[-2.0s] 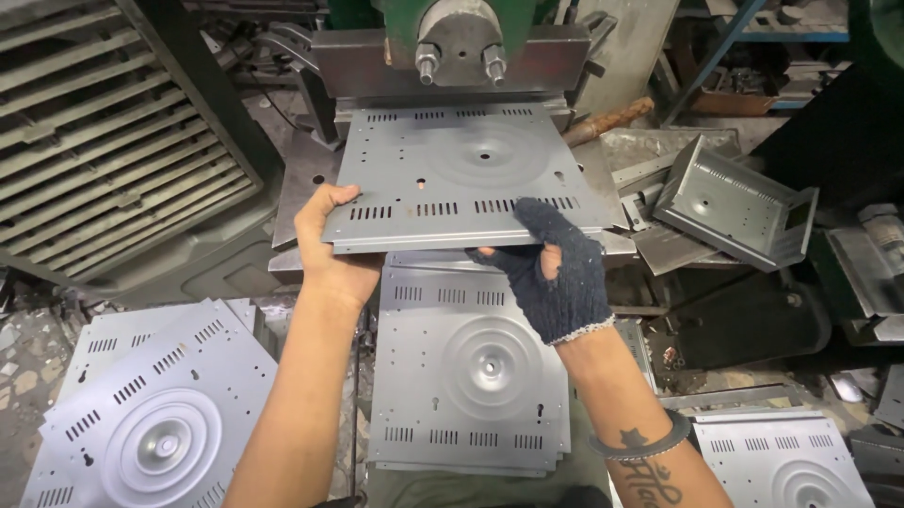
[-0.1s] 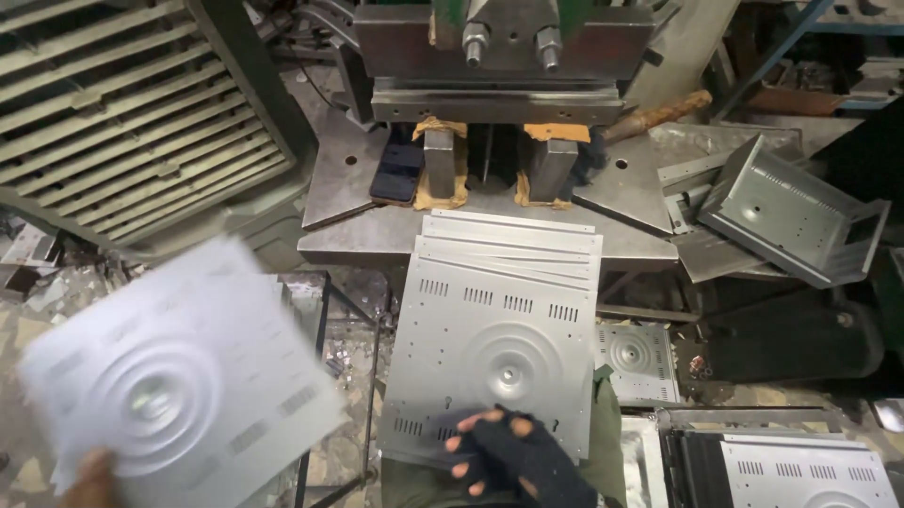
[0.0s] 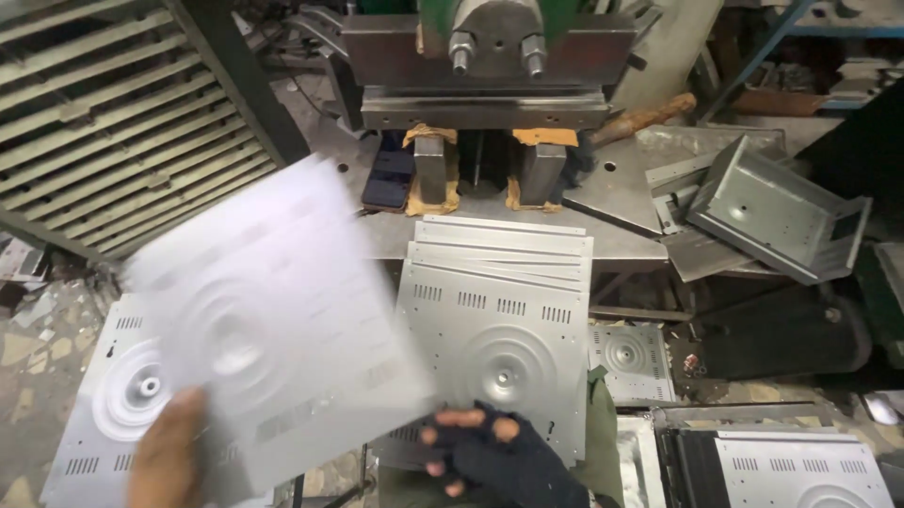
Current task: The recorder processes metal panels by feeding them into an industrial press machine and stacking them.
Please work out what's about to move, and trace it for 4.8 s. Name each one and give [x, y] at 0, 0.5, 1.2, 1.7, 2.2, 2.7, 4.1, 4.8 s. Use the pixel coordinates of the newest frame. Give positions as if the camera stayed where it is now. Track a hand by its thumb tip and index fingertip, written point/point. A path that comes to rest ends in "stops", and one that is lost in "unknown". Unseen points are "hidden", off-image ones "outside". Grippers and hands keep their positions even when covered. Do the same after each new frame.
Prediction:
grey slotted metal panel: [275, 332] [576, 169] [489, 171] [531, 234] [571, 176] [494, 171] [483, 368] [483, 368]
grey slotted metal panel: [127, 395] [127, 395] [127, 395] [127, 395] [127, 395] [127, 395] [172, 373] [138, 382]
left hand: [214, 367]/[218, 337] [483, 158]/[469, 160] [501, 254]/[512, 264] [501, 298]/[490, 272] [473, 169]/[470, 169] [396, 156]/[391, 163] [90, 402]/[63, 432] [273, 287]/[242, 270]
right hand: [471, 457]/[453, 421] [607, 254]/[653, 214] [519, 252]/[554, 220] [577, 333]/[605, 298] [612, 257]/[647, 227] [519, 246]/[557, 214] [525, 387]/[513, 397] [605, 399]/[580, 376]

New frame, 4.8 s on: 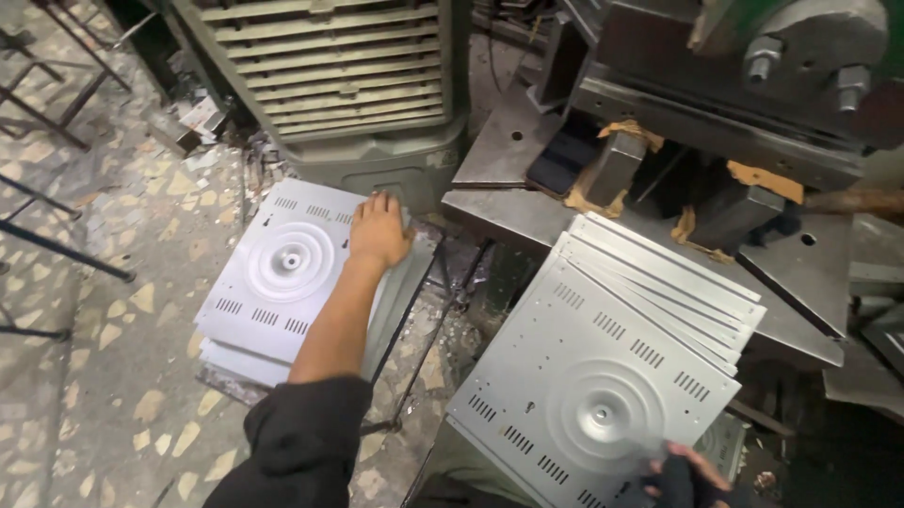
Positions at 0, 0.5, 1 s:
grey slotted metal panel: [586, 398] [590, 394] [608, 380]
right hand: [691, 484]/[667, 446] [681, 398]/[672, 392] [705, 360]/[683, 380]

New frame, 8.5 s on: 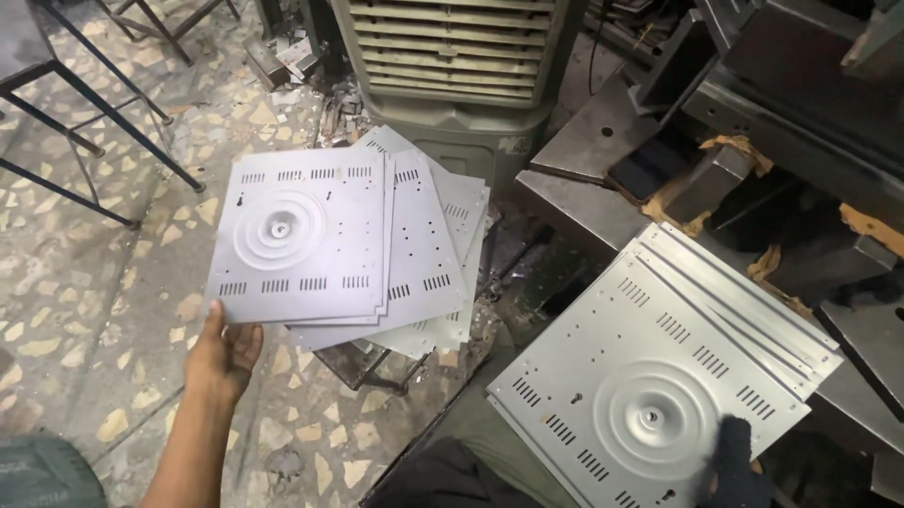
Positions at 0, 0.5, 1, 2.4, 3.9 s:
grey slotted metal panel: [297, 236] [293, 242] [278, 185] outside outside
left hand: [206, 300]/[228, 310] [193, 314]/[215, 319] [167, 238]/[169, 212] [879, 302]/[884, 326] [821, 213]/[792, 214]

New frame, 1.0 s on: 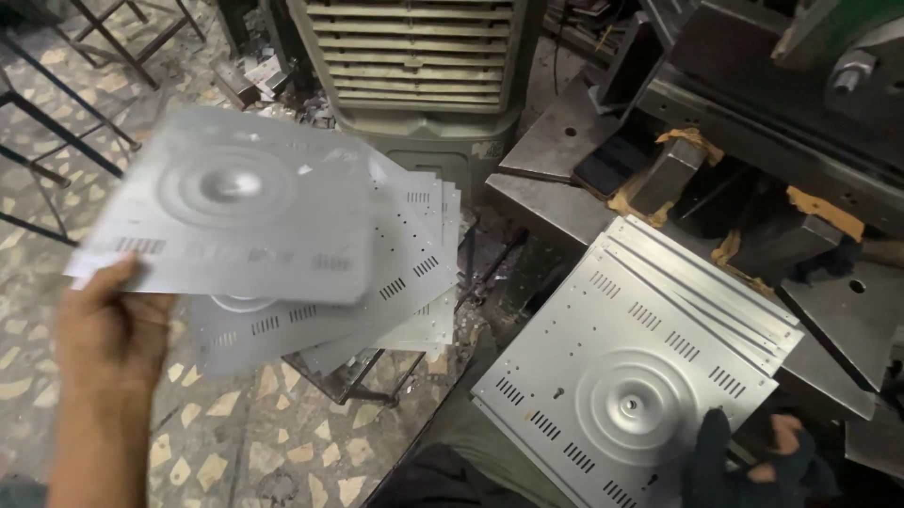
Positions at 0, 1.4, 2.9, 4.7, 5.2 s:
grey slotted metal panel: [240, 209] [901, 240] outside [698, 451] [698, 451]
grey slotted metal panel: [275, 322] [275, 322] [275, 322] [382, 215] outside
left hand: [136, 271]/[137, 245] [810, 263]/[820, 285] [755, 186]/[735, 190] [265, 244]/[269, 217] [821, 234]/[778, 209]

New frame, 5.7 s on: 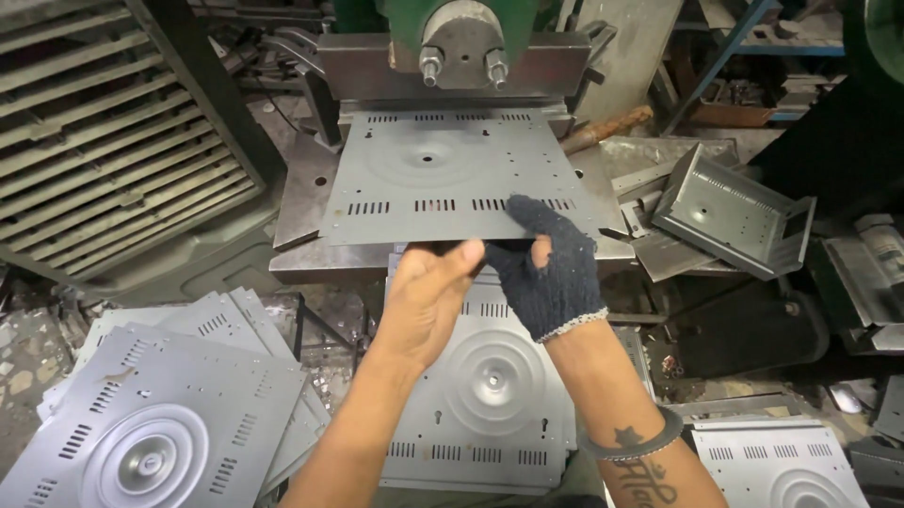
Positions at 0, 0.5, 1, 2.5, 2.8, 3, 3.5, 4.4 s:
grey slotted metal panel: [455, 174] [461, 189] [527, 276] [473, 278] [467, 381] stops
grey slotted metal panel: [167, 437] [167, 437] [167, 437] [167, 437] [343, 283] [382, 249] [531, 165] [459, 208]
left hand: [478, 250]/[464, 278] [454, 242]/[462, 260] [293, 232]/[409, 196] unknown
right hand: [497, 246]/[519, 211] [499, 282]/[476, 304] [614, 340]/[624, 295] [514, 389]/[484, 413] [477, 406]/[455, 403] [486, 395]/[459, 333] [575, 234]/[614, 196] [526, 340]/[531, 304]

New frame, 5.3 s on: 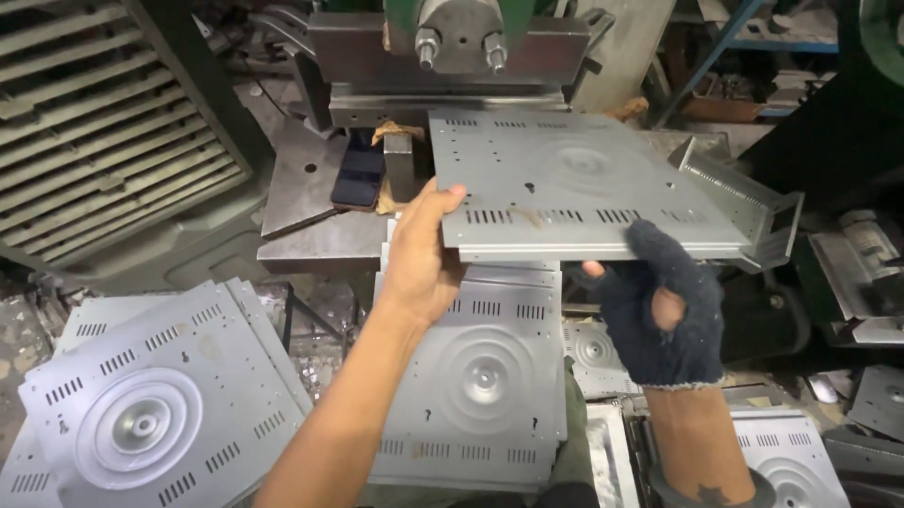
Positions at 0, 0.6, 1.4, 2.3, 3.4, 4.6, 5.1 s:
grey slotted metal panel: [572, 183] [523, 153] [458, 165] [471, 374] stops
grey slotted metal panel: [167, 412] [167, 412] [180, 402] [151, 443] [132, 407] [146, 333] [556, 155]
left hand: [456, 193]/[460, 166] [393, 134]/[414, 142] outside outside [75, 506]/outside outside [489, 192]/[458, 182]
right hand: [586, 266]/[632, 237] [528, 217]/[579, 193] [454, 259]/[487, 230] [511, 434]/[499, 441] [496, 400]/[479, 412] [467, 414]/[443, 420] [586, 238]/[616, 182]

